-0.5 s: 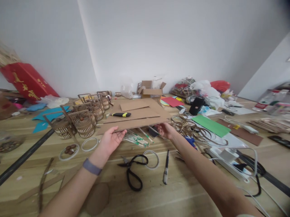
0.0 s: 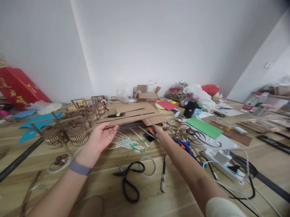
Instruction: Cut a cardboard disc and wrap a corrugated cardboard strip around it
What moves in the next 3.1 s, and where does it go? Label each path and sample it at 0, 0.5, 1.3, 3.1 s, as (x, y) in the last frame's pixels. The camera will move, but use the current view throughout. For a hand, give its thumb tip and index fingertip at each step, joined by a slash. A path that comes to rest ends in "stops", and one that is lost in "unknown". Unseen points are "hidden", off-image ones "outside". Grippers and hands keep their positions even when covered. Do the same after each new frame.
large cardboard sheet: (129, 113) (127, 112) (127, 111) (122, 124)
cardboard strip: (127, 121) (126, 119) (126, 119) (130, 149)
left hand: (110, 125)/(114, 122) (107, 127)/(108, 124) (107, 128)/(108, 124) (114, 155)/(115, 153)
right hand: (150, 123)/(149, 124) (155, 113)/(155, 114) unknown

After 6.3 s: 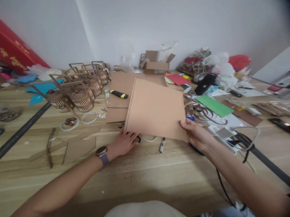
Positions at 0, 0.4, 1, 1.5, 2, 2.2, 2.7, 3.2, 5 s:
square cardboard piece: (156, 109) (139, 136) (133, 150) (138, 150) (138, 149) stops
black and white pen: (162, 145) (166, 141) (171, 135) stops
blue glue gun: (190, 118) (190, 118) (190, 118) (189, 119) (185, 117) (190, 119) stops
right hand: (177, 122)/(177, 120) (165, 138)/(157, 141) (176, 137)/(171, 137) (191, 127)/(193, 128) (182, 123)/(185, 121) (165, 117)/(166, 114) (159, 113)/(158, 108) (155, 112)/(155, 109) unknown

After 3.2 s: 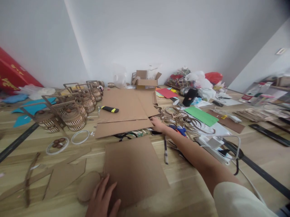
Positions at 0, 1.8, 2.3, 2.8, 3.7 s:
smartphone: hidden hidden (158, 139) (167, 124) (144, 173)
left hand: (113, 198)/(116, 184) (114, 200)/(116, 184) (114, 202)/(117, 184) (114, 203)/(117, 184) (136, 186)/(142, 184)

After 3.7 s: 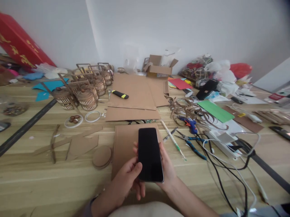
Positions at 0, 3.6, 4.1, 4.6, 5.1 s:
smartphone: (150, 154) (168, 111) stops

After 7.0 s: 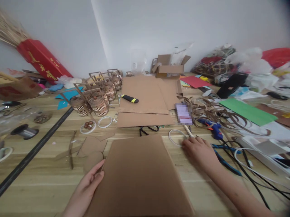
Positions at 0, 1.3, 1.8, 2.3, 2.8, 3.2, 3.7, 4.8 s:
large cardboard sheet: (143, 95) (143, 95) (143, 95) (143, 95) (143, 95) (143, 95) (143, 95) (143, 101)
cardboard strip: (145, 120) (145, 120) (145, 120) (145, 120) (142, 120) (140, 124) (146, 153) (144, 152)
square cardboard piece: hidden (154, 175) (158, 165) (159, 167) (155, 170) (153, 166) (153, 169) (153, 169)
white tape ring: (177, 137) (181, 131) stops
right hand: (185, 145)/(184, 146) (158, 136)/(157, 137) (167, 150)/(163, 142) (167, 144)/(162, 139) (152, 115)/(152, 110) (162, 124)/(157, 123) (168, 149)/(163, 146) (166, 150)/(162, 148)

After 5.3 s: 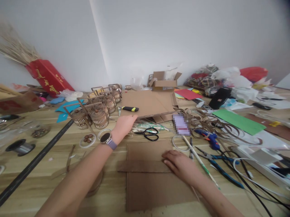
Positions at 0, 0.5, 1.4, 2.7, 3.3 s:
large cardboard sheet: (146, 103) (146, 101) (144, 113) stops
cardboard strip: (146, 166) (149, 172) (149, 172) (154, 178) (153, 185)
black and white pen: (191, 148) (191, 148) (190, 153) (177, 177) (184, 174)
black scissors: (148, 134) (145, 135) (142, 141) hidden hidden
left hand: (129, 120)/(134, 119) (130, 116)/(135, 114) (141, 146)/(142, 144) (143, 200)/(146, 181) (133, 201)/(138, 194)
right hand: (165, 160)/(162, 160) (145, 138)/(144, 133) (194, 157)/(185, 157) (176, 198)/(169, 180) (181, 182)/(177, 177)

